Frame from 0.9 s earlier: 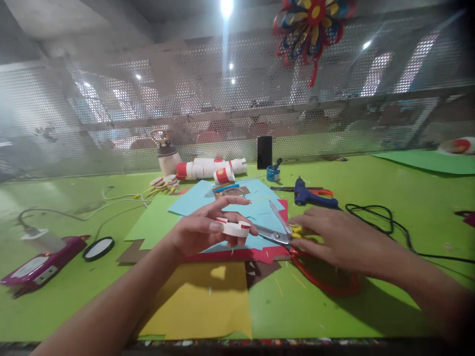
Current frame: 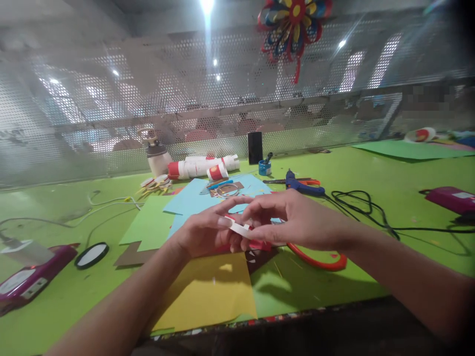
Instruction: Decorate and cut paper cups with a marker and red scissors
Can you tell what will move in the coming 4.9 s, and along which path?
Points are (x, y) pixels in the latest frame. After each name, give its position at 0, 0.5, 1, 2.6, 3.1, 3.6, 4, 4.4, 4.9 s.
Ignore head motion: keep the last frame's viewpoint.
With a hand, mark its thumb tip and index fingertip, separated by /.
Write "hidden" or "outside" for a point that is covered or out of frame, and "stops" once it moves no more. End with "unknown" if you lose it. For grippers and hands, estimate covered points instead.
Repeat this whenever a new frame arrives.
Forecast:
red-handled scissors: (292, 248) (292, 248) (292, 248) (282, 228) (291, 224) (299, 221) (308, 213) (309, 210) (311, 218)
cut-off paper cup base: (238, 227) (243, 219) (248, 206) (204, 175) (203, 174) (205, 174) (215, 182) (223, 190) (227, 194)
left hand: (229, 225)/(253, 203) (237, 220)/(253, 202) (252, 212)/(252, 197) (211, 176)/(197, 168) (204, 173)/(194, 166) (203, 172)/(203, 158) (221, 182)/(217, 165) (228, 192)/(229, 176) (232, 197)/(238, 180)
right hand: (247, 237)/(243, 237) (251, 229)/(256, 233) (256, 216)/(261, 222) (286, 225)/(281, 221) unknown

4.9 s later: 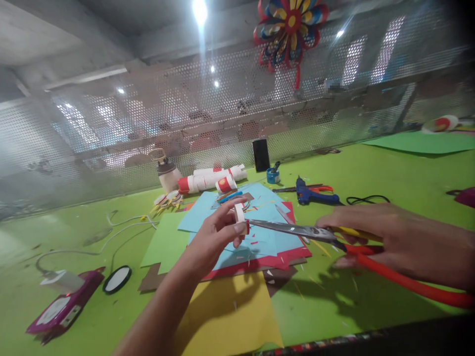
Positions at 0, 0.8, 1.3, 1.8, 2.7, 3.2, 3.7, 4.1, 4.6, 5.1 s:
red-handled scissors: (330, 237) (331, 240) (333, 242) (335, 243) (336, 245) (338, 246) (338, 246) (344, 234) (327, 224) (311, 223)
cut-off paper cup base: (241, 218) (242, 220) (243, 221) (244, 221) (244, 222) (246, 223) (246, 225) (242, 223) (239, 216) (235, 208)
left hand: (247, 223)/(250, 201) (248, 228)/(251, 205) (250, 231)/(252, 206) (250, 232)/(252, 206) (251, 233)/(254, 205) (253, 235)/(255, 206) (251, 237)/(257, 210) (249, 231)/(253, 208) (248, 224)/(247, 200) (240, 214)/(233, 197)
right hand: (339, 253)/(314, 231) (344, 255)/(317, 232) (349, 260)/(321, 235) (347, 256)/(320, 232) (359, 261)/(323, 236) (364, 262)/(325, 238) (362, 260)/(324, 237) (359, 250)/(327, 224) (349, 236)/(319, 218) (310, 233)/(299, 220)

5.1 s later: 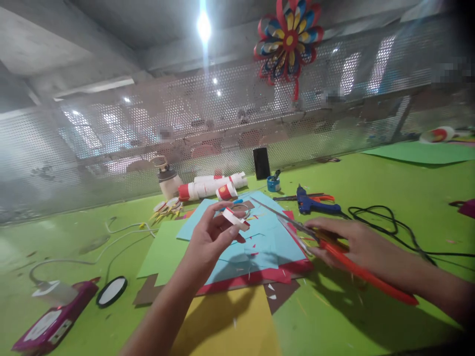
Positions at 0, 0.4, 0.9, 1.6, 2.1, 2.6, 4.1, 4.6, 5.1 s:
red-handled scissors: (313, 234) (306, 248) (306, 236) (312, 231) (311, 239) (310, 248) stops
cut-off paper cup base: (235, 219) (232, 217) (233, 217) (231, 219) (232, 222) (235, 220) (246, 227) stops
left hand: (240, 225)/(233, 207) (239, 220)/(229, 209) (239, 220)/(227, 211) (242, 229)/(224, 202) (245, 227)/(232, 203) (242, 223)/(232, 205) (244, 223)/(248, 211) stops
right hand: (312, 246)/(300, 232) (318, 260)/(298, 242) (317, 251)/(301, 232) (320, 241)/(311, 228) unknown

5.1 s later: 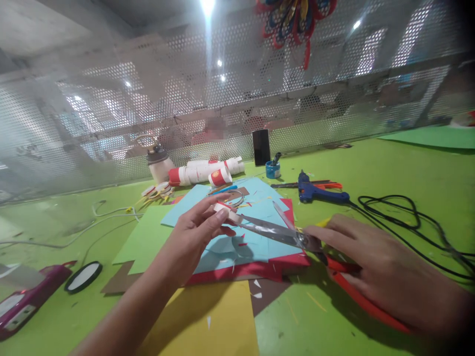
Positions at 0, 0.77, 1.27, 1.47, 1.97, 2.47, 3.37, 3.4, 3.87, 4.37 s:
red-handled scissors: (309, 242) (311, 234) (309, 238) (308, 239) (310, 237) (305, 237) (304, 234) stops
cut-off paper cup base: (228, 214) (220, 207) (216, 206) (217, 206) (229, 220) (223, 222) (170, 204) (158, 203) hidden hidden
left hand: (228, 211)/(236, 197) (215, 206)/(218, 202) (215, 210)/(213, 201) (222, 217)/(217, 198) (238, 231)/(230, 202) (234, 229)/(233, 204) (172, 211)/(170, 204) (163, 212)/(160, 205) (130, 234)/(127, 227) unknown

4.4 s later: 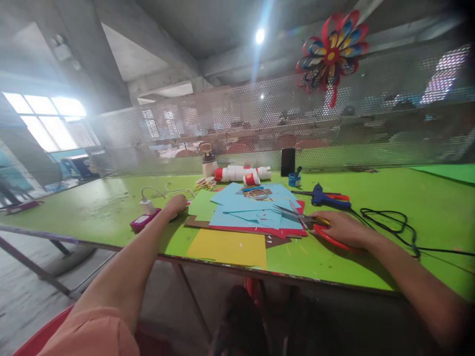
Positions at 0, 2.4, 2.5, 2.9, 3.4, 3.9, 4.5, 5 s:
red-handled scissors: (307, 221) (307, 217) (312, 214) (296, 194) (300, 194) (295, 200) (293, 209) (289, 212)
red and white paper cup: (252, 179) (243, 198) (245, 198) (250, 198) (251, 196) (251, 197) (245, 190) (244, 194)
right hand: (311, 227)/(307, 220) (307, 222)/(306, 214) (310, 220)/(308, 211) (293, 197)/(293, 192) (294, 201)/(294, 195) (289, 206)/(288, 200) (290, 216)/(288, 210) (290, 224)/(285, 214)

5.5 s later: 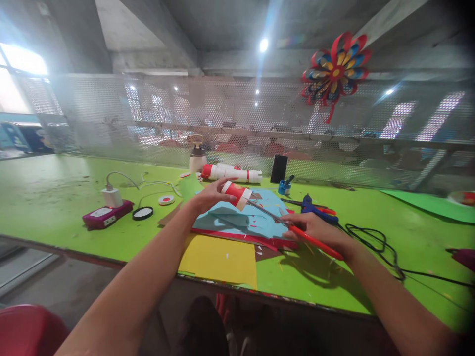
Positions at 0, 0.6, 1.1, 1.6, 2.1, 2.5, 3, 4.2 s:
left hand: (237, 200)/(238, 180) (236, 200)/(238, 181) (236, 201)/(238, 183) (238, 200)/(239, 183) (239, 200)/(239, 183) (242, 202)/(243, 184) (242, 204)/(244, 187) (242, 204)/(244, 189)

